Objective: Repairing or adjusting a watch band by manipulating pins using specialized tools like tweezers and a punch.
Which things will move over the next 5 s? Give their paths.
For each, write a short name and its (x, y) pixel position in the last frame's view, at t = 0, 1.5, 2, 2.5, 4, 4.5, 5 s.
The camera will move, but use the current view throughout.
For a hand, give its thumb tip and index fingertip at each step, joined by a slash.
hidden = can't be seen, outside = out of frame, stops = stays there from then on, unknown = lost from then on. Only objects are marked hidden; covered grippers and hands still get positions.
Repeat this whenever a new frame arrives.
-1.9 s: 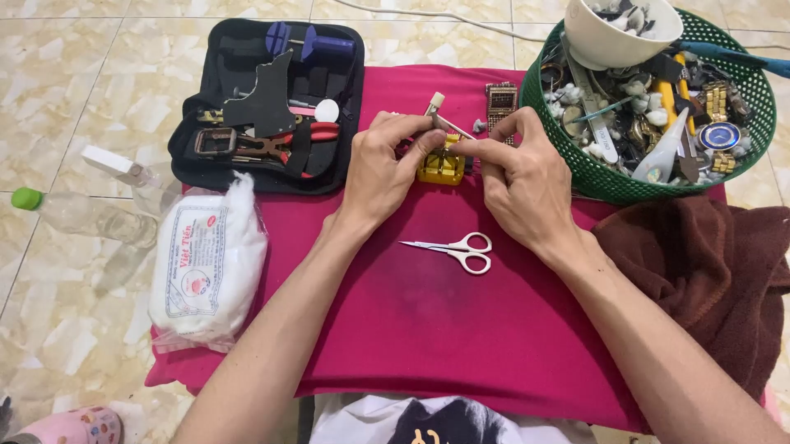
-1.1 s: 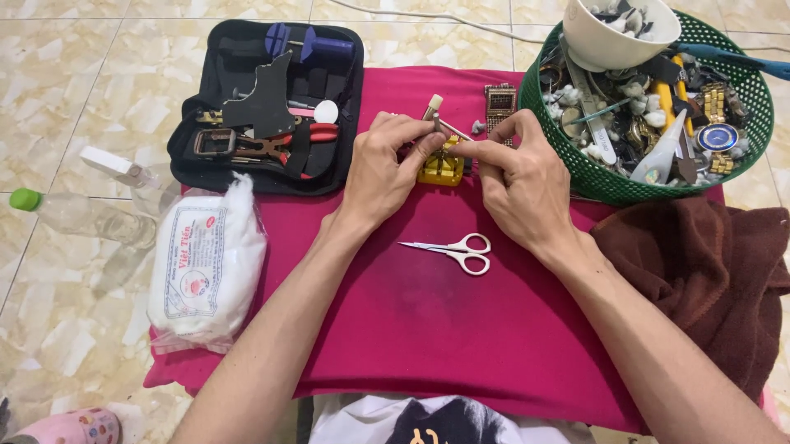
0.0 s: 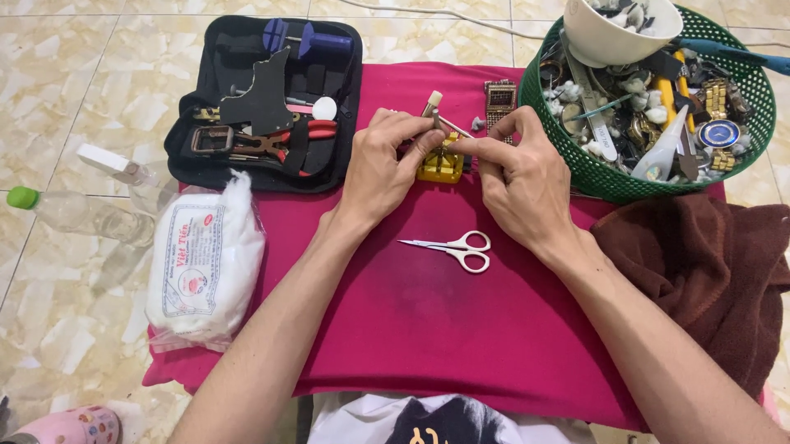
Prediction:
small watchmaker's hammer: (457, 128) (484, 114) (485, 113) (485, 114) (485, 114) (482, 116) (488, 110)
right hand: (488, 148)/(452, 146) (522, 123)/(511, 123) stops

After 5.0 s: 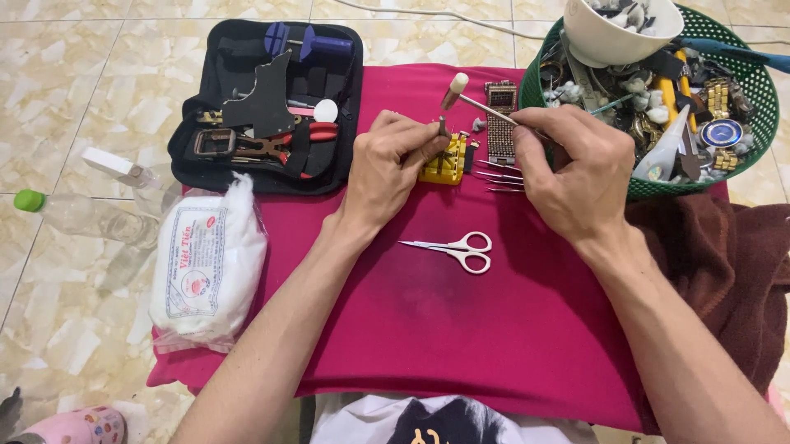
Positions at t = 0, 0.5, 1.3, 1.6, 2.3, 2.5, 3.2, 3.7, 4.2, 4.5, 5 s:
small watchmaker's hammer: (489, 110) (487, 111) (486, 112) (484, 115) (477, 121) (468, 112) (438, 132) stops
metal watch band: (451, 155) (451, 155) (451, 155) (451, 155) (451, 155) (451, 155) (436, 150) (444, 129) (446, 130) (446, 131) (447, 136)
left hand: (445, 139)/(447, 127) (445, 148)/(445, 129) (440, 143)/(443, 129) (441, 142)/(445, 128) (447, 144)/(446, 133) (443, 135)/(442, 125) (403, 116)/(414, 109) (427, 120)/(425, 126) (440, 138)/(440, 125) (442, 140)/(441, 131) (443, 143)/(443, 136)
right hand: (521, 121)/(511, 118) (525, 126)/(513, 116) (526, 131)/(518, 117) (522, 132)/(516, 120) (517, 133)/(512, 124) (510, 139)/(491, 116) (455, 149)/(452, 144) (463, 125)/(453, 117) (461, 126)/(453, 119) (460, 130)/(450, 124) (461, 132)/(451, 132)

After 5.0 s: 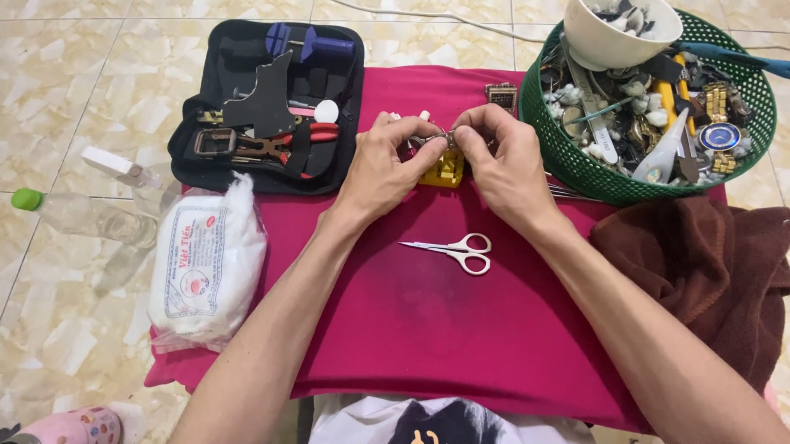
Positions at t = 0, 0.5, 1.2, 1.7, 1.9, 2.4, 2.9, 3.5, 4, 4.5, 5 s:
metal watch band: (447, 137) (448, 140) (447, 130) (447, 131) (445, 131) (442, 151) (442, 155) (434, 159) stops
left hand: (442, 144)/(443, 137) (443, 149)/(447, 146) (443, 140)/(447, 134) (443, 143)/(444, 137) (441, 144)/(442, 139) (422, 153)/(429, 149) (421, 154)/(432, 146) (405, 121)/(409, 121) (402, 135)/(392, 123) (404, 148)/(394, 128) (395, 113)/(407, 92)
right hand: (461, 133)/(451, 133) (464, 134)/(453, 136) (458, 134)/(444, 127) (462, 135)/(452, 132) (458, 137)/(452, 135) (462, 151)/(458, 150) (457, 161)/(458, 132) (455, 157)/(447, 153) (458, 155)/(451, 153) (456, 153)/(453, 150) (455, 154)/(456, 155)

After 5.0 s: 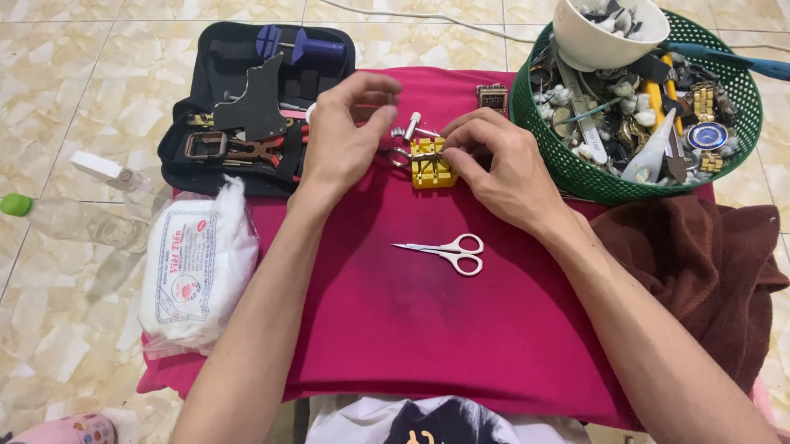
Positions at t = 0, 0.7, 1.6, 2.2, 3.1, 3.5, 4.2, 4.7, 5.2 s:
metal pin punch: (396, 133) (424, 120) stops
left hand: (389, 113)/(400, 91) (431, 128)/(428, 117) (437, 132)/(430, 121) (437, 127)/(435, 126) (439, 130)/(428, 131) (437, 127)/(428, 128) (439, 128)/(428, 130) stops

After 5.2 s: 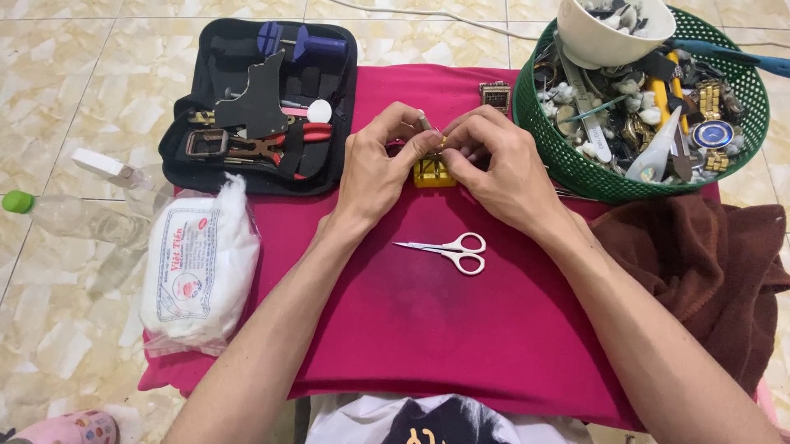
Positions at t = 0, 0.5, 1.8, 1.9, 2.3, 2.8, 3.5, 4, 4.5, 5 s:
small watchmaker's hammer: hidden hidden hidden hidden hidden hidden hidden (460, 141) (462, 109) (491, 124)
metal pin punch: (425, 123) (429, 126) (427, 125) (427, 124) (430, 127) (432, 132) (436, 135) stops
metal watch band: (433, 157) (434, 158) (434, 158) (434, 157) (434, 158) hidden hidden (453, 160) stops
left hand: (443, 132)/(432, 132) (447, 138)/(434, 138) (446, 133)/(432, 136) (446, 133)/(432, 138) (447, 138)/(432, 137) (451, 146)/(435, 139) stops
right hand: (452, 154)/(450, 149) (451, 154)/(450, 150) (452, 152)/(452, 151) (452, 153)/(452, 151) (452, 153)/(450, 151) (454, 154)/(451, 151) (457, 158)/(452, 151) (478, 143)/(479, 134) (485, 125)/(487, 122) (519, 137)/(511, 133)

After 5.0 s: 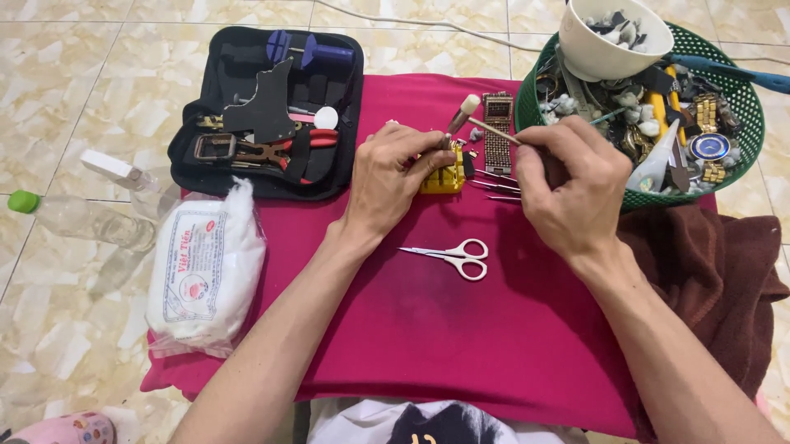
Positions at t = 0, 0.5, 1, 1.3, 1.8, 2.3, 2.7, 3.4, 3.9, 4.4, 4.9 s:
small watchmaker's hammer: (496, 131) (495, 128) (485, 136) (498, 126) (490, 135) (505, 116) (505, 115) (493, 128) (511, 107) (491, 128) (491, 118)
right hand: (523, 144)/(516, 140) (529, 137)/(514, 133) (519, 144)/(505, 140) (530, 143)/(522, 126) (518, 149)/(513, 134) (532, 136)/(527, 119) (534, 133)/(528, 120) (526, 141)/(515, 131) (541, 128)/(531, 115) (525, 143)/(514, 134) (517, 134)/(506, 125)

